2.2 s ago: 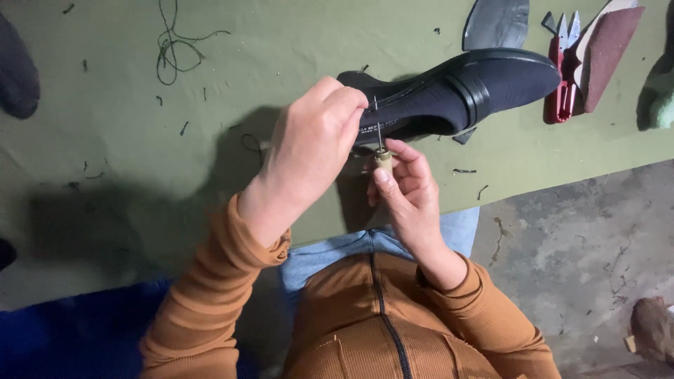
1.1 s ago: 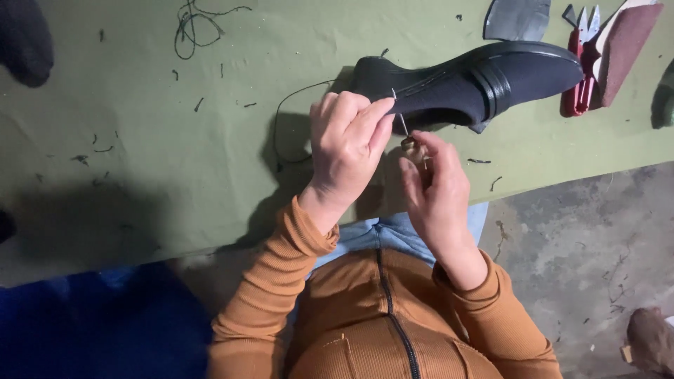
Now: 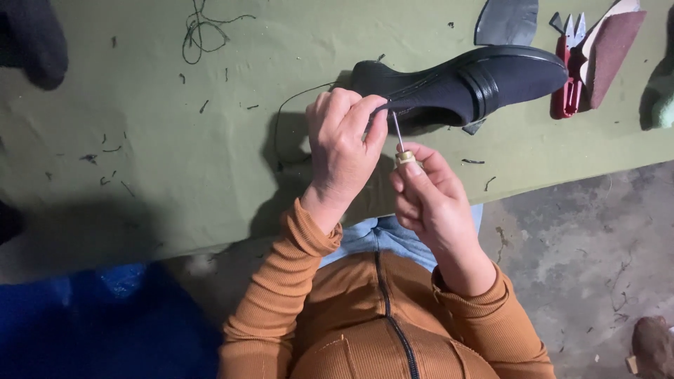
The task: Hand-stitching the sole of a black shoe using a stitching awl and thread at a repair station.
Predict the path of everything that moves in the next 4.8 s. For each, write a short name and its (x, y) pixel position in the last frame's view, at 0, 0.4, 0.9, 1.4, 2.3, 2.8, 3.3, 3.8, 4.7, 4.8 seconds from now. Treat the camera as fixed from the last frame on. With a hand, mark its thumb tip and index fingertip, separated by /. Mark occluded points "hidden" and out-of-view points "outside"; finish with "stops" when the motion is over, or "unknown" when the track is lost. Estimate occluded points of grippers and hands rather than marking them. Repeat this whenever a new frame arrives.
black loafer shoe: (455, 91) (453, 89) (459, 89) (462, 89) (443, 76) (448, 64) (453, 65) (457, 68) (451, 79) (448, 81)
wooden-handled stitching awl: (405, 161) (409, 161) (412, 159) (410, 165) (407, 128) (423, 120) (396, 144) (405, 138) stops
left hand: (382, 108)/(382, 103) (381, 101)/(381, 97) (382, 101)/(385, 98) (385, 97)/(388, 95) (376, 57)/(372, 70) (383, 64)/(381, 67) (381, 74)/(382, 72) (380, 76)/(382, 80) (380, 84)/(386, 82) (378, 87)/(385, 87)
right hand: (411, 165)/(400, 146) (421, 166)/(401, 150) (408, 173)/(414, 148) (419, 169)/(407, 154) (405, 132)/(408, 118) (430, 130)/(426, 110) (401, 135)/(391, 134) (420, 125)/(401, 129) (403, 149)/(413, 144) (401, 152)/(405, 147)

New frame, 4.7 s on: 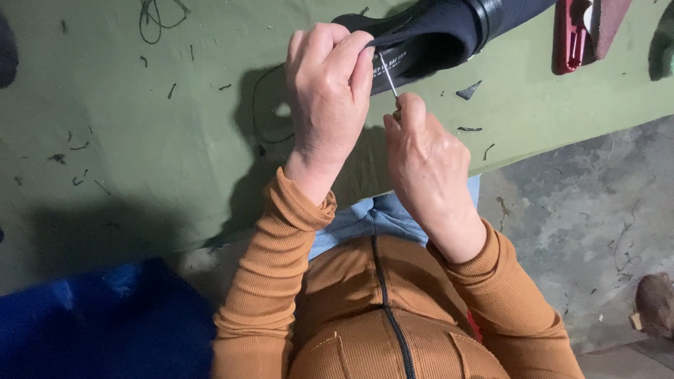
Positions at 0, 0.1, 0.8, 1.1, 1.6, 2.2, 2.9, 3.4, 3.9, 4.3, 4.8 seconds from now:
black loafer shoe: (442, 32) (439, 34) (448, 44) (448, 43) (453, 37) (458, 32) (454, 21) (457, 21) (450, 25) (450, 23) outside
wooden-handled stitching awl: (399, 109) (395, 112) (398, 126) (398, 136) (405, 126) (408, 130) (427, 165) (426, 144) (409, 122) (402, 113) (485, 57)
left hand: (361, 44)/(367, 42) (359, 48)/(367, 48) (363, 59)/(369, 59) (363, 59)/(369, 58) (360, 57)/(374, 63) (368, 45)/(376, 59) (366, 30)/(370, 30) (377, 42)/(380, 41) (374, 47)/(358, 60) (376, 40)/(377, 50) (363, 58)/(359, 38)
right hand: (394, 120)/(404, 114) (391, 123)/(395, 118) (394, 137)/(400, 124) (409, 123)/(394, 129) (395, 131)/(403, 115) (410, 126)/(398, 124) (417, 168)/(419, 157) (421, 144)/(411, 127) (407, 120)/(397, 105) (398, 113)/(390, 98) (455, 65)/(467, 43)

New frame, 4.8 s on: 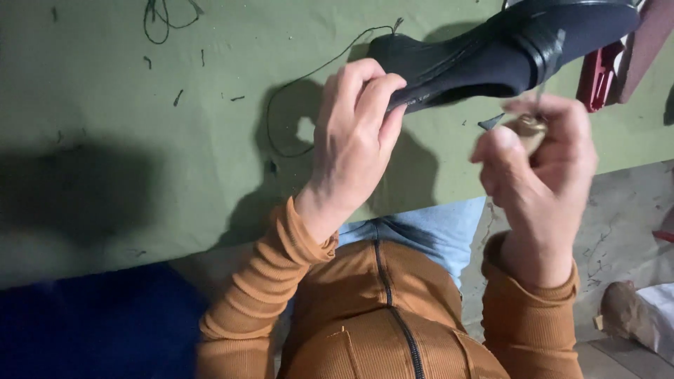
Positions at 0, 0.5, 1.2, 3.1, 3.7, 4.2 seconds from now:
black loafer shoe: (495, 58) (490, 61) (516, 69) (501, 94) (487, 67) (485, 75)
wooden-handled stitching awl: (530, 126) (503, 121) (504, 134) (548, 134) (522, 80) (444, 162)
black stitching thread: (274, 95) (274, 95) (290, 91) (462, 49) (470, 28) (470, 28)
left hand: (396, 101)/(398, 85) (402, 113)/(408, 109) (438, 79)/(426, 100) outside (407, 65)/(419, 55) (407, 65)/(412, 60)
right hand: (496, 127)/(512, 107) (461, 109)/(480, 126) (460, 123)/(482, 134) (492, 120)/(509, 116) (474, 78)/(492, 41) (444, 174)/(441, 135)

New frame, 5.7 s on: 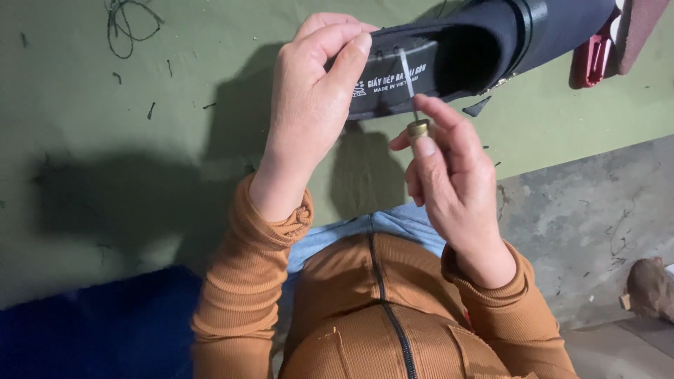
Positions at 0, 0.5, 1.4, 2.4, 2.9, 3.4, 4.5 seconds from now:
wooden-handled stitching awl: (419, 132) (413, 128) (417, 123) (420, 120) (451, 117) (438, 115) (416, 121)
left hand: (361, 37)/(378, 39) (359, 34)/(376, 40) (364, 35)/(381, 31) (379, 44)/(382, 34) (379, 47)/(384, 36) (378, 46)/(385, 38) (373, 40)/(379, 40)
right hand: (423, 139)/(419, 100) (417, 134)/(412, 97) (427, 126)/(413, 90) (429, 127)/(417, 90) (456, 132)/(438, 90) (446, 121)/(430, 86) (423, 135)/(416, 96)

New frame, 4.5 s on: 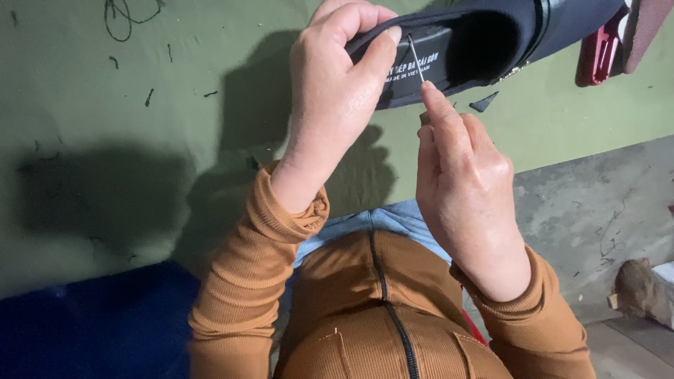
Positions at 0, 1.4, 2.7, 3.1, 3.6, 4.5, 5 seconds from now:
wooden-handled stitching awl: (428, 116) (438, 119) (427, 128) (417, 130) (421, 145) (423, 154) (431, 160)
left hand: (388, 31)/(393, 31) (390, 36)/(394, 33) (373, 83)/(393, 77) (391, 101)/(398, 98) (388, 103)/(394, 98) (393, 102)/(395, 105) (389, 111)/(378, 103)
right hand: (434, 130)/(429, 90) (445, 129)/(430, 95) (424, 137)/(423, 104) (415, 140)/(417, 108) (420, 151)/(411, 118) (432, 160)/(416, 129) (423, 169)/(428, 138)

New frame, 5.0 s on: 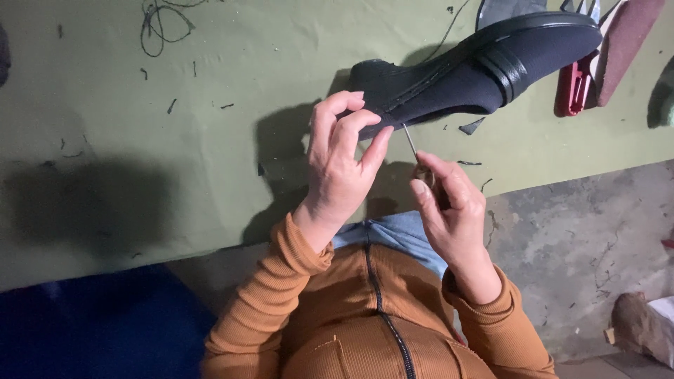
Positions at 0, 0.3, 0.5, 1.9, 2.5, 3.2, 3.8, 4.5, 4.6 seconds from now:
black loafer shoe: (472, 74) (470, 74) (472, 74) (455, 90) (460, 106) (457, 99) (453, 74) (469, 59) (469, 63)
wooden-handled stitching awl: (423, 173) (434, 183) (435, 179) (486, 120) (480, 142) (493, 96) (499, 37) (445, 138) (435, 140)
left hand: (387, 126)/(377, 118) (387, 128)/(380, 95) (393, 143)/(387, 104) (368, 129)/(365, 114) (393, 122)/(379, 120) (375, 114)/(363, 68) (375, 63)/(382, 39) (391, 40)/(392, 36) (393, 44)/(393, 36)
right hand: (416, 181)/(421, 152) (431, 191)/(430, 163) (434, 187)/(431, 160) (477, 121)/(480, 94) (473, 142)/(478, 118) (475, 114)/(492, 70) (493, 38)/(528, 54) (435, 144)/(449, 106) (434, 151)/(445, 111)

